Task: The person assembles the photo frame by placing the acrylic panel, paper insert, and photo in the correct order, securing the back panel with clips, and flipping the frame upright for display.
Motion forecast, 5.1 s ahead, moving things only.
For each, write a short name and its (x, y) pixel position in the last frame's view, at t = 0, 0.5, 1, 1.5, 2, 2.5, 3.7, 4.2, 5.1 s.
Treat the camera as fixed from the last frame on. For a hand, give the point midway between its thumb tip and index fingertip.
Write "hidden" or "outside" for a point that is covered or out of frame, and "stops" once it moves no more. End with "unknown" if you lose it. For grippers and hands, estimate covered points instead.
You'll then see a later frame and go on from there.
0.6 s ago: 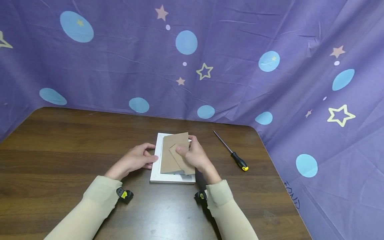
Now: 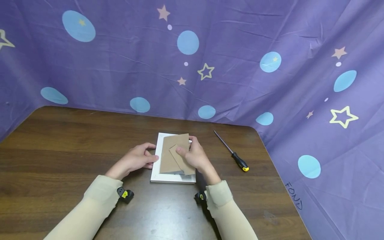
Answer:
right hand: (177, 143) (178, 144) (181, 145) (180, 147) (179, 148) (178, 149) (178, 150) (178, 150) (219, 141)

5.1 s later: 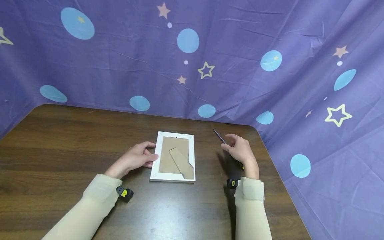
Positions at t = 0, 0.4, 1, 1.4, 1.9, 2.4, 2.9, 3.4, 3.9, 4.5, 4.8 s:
screwdriver with black and yellow handle: (226, 144) (226, 144) (232, 151) (231, 150) (218, 145) (210, 143) (207, 140) (201, 131) (199, 128) stops
right hand: (219, 140) (227, 147) (230, 157) (227, 152) (216, 147) (206, 141) (204, 138) (202, 133) stops

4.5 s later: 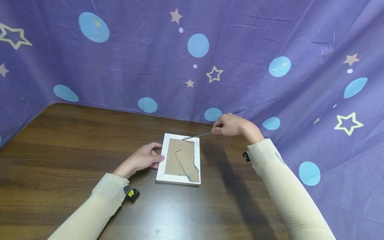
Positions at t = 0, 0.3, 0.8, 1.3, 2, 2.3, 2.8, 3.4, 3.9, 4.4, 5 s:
screwdriver with black and yellow handle: (212, 133) (211, 133) (213, 134) (212, 135) (208, 136) (203, 137) (207, 142) (202, 149) (199, 154) (198, 158) (198, 158)
right hand: (208, 132) (208, 133) (209, 134) (206, 134) (202, 137) (201, 137) (199, 142) (195, 149) (195, 156) (196, 159) (197, 160)

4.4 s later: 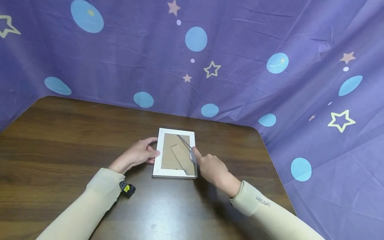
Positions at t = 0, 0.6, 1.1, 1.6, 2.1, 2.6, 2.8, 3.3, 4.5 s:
screwdriver with black and yellow handle: (195, 153) (195, 154) (199, 154) (201, 150) (199, 144) (195, 145) (193, 145) (189, 142) (190, 131)
right hand: (193, 155) (194, 156) (192, 154) (194, 153) (196, 146) (190, 146) (191, 146) (184, 144) (186, 134)

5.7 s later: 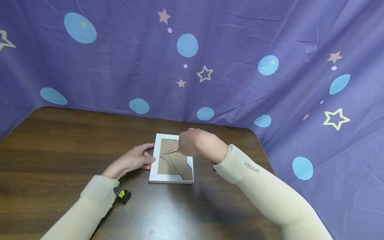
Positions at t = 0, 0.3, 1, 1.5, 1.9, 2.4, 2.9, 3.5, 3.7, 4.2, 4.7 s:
screwdriver with black and yellow handle: (181, 151) (180, 152) (185, 146) (187, 143) (189, 146) (190, 149) (191, 150) stops
right hand: (179, 152) (177, 156) (183, 150) (186, 149) (189, 150) (190, 154) (189, 157) (189, 159) (188, 159) (188, 161) (191, 157)

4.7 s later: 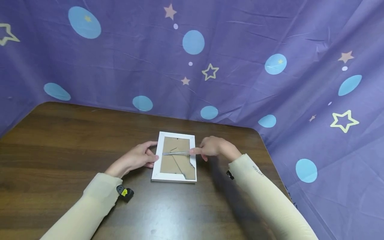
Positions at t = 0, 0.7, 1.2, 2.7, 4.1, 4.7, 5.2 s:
screwdriver with black and yellow handle: (196, 151) (211, 159) (211, 165) (208, 162) (210, 169) stops
right hand: (194, 156) (211, 163) (211, 167) (205, 166) (210, 174) (211, 176) (212, 177)

